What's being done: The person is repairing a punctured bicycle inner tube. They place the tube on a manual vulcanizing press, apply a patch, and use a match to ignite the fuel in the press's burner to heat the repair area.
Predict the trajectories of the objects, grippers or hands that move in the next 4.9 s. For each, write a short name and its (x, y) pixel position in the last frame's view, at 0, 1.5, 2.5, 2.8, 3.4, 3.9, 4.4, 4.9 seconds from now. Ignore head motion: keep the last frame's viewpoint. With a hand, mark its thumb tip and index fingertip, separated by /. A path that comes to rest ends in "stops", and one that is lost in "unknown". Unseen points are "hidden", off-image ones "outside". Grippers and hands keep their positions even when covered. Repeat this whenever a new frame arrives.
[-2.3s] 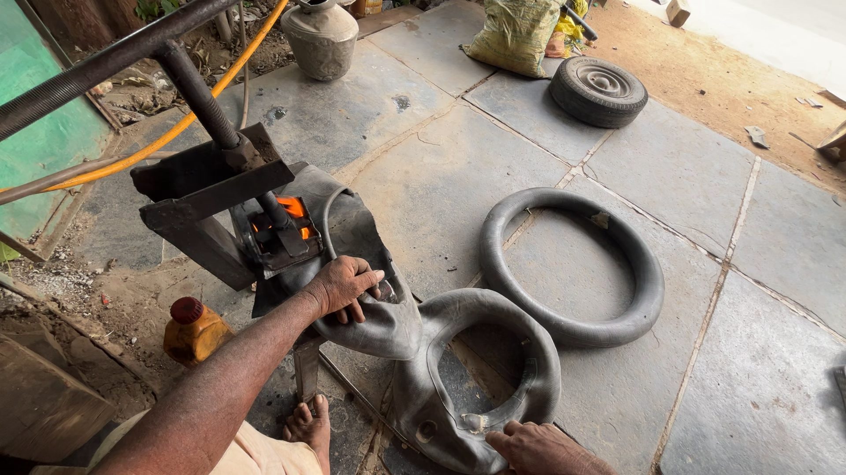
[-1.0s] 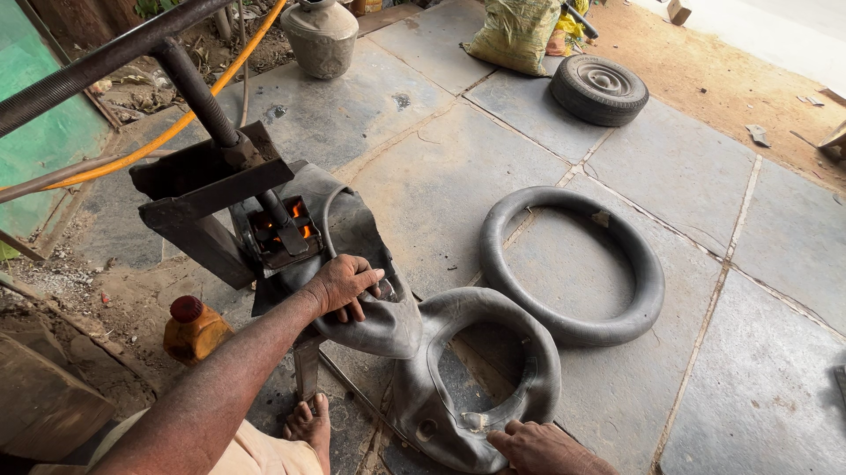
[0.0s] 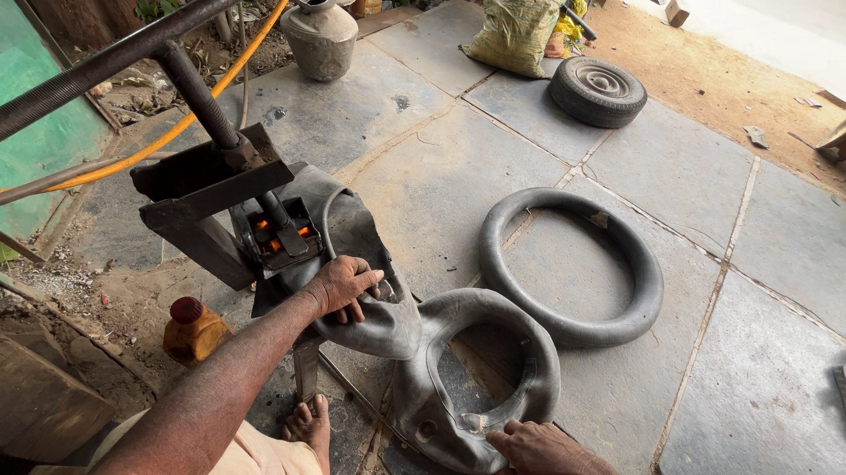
left hand: (380, 274)/(372, 287) (379, 274)/(373, 288) (379, 273)/(373, 288) (380, 273)/(373, 288) (380, 274)/(373, 288) (379, 274)/(372, 288) (381, 280)/(372, 287) (364, 337)/(357, 300)

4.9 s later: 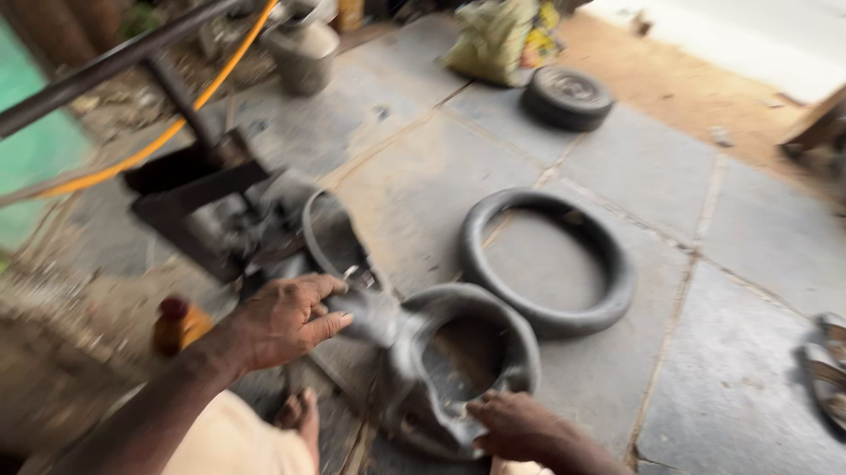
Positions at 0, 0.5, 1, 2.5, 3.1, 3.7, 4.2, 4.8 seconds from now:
small yellow matchbox: hidden outside hidden (400, 322) (383, 332) (365, 329) (365, 335) (347, 343)
wooden matchstick: hidden hidden hidden hidden hidden hidden (415, 368) (417, 344)
left hand: (343, 322)/(336, 291) outside outside (428, 373)/(416, 328) (402, 374)/(390, 356) (389, 358)/(381, 347) (389, 355)/(380, 356) (378, 345)/(372, 353)
right hand: (478, 448)/(473, 414) (505, 424)/(489, 382) (484, 429)/(470, 387) (448, 345)/(424, 336) (439, 349)/(408, 348) (423, 363)/(405, 349) (413, 372)/(405, 364) (434, 352)/(423, 341)

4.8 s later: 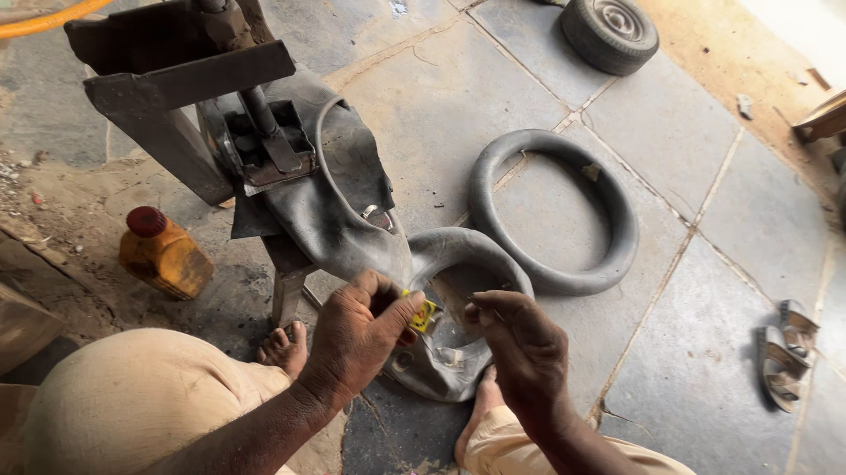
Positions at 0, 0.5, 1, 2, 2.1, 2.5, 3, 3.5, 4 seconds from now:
small yellow matchbox: (419, 314) (456, 325) (416, 309) (350, 262) (350, 261) (335, 262) (329, 252) (320, 275) hidden
wooden matchstick: (465, 306) hidden hidden (364, 255) (377, 256) (376, 187) (338, 239) (363, 166) (307, 148)
left hand: (418, 299)/(406, 305) (468, 338)/(467, 311) (420, 326)/(428, 282) (346, 276)/(357, 257) (346, 275)/(357, 256) (340, 273)/(334, 263) (326, 266)/(327, 241) (324, 289)/(314, 291) (312, 323)/(302, 306)
right hand: (484, 319)/(474, 304) (468, 287)/(463, 261) (446, 259)/(440, 233) (374, 270)/(373, 258) (375, 272)/(374, 260) (386, 203)/(385, 188) (355, 255)/(352, 245) (376, 169)/(373, 156) (310, 149)/(311, 145)

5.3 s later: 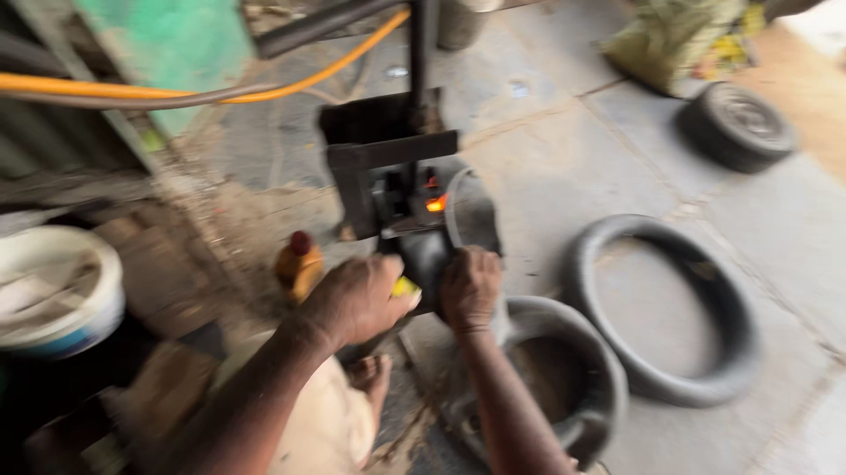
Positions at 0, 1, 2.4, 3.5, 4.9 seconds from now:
small yellow matchbox: (404, 288) hidden (174, 384) stops
left hand: (417, 298)/(388, 286) (175, 376)/(171, 367) (441, 297)/(443, 262) (435, 301)/(440, 262) (433, 312)/(443, 261)
right hand: (457, 261)/(457, 255) (457, 259)/(458, 251) (446, 274)/(465, 246) (441, 280)/(463, 248) (446, 272)/(464, 248)

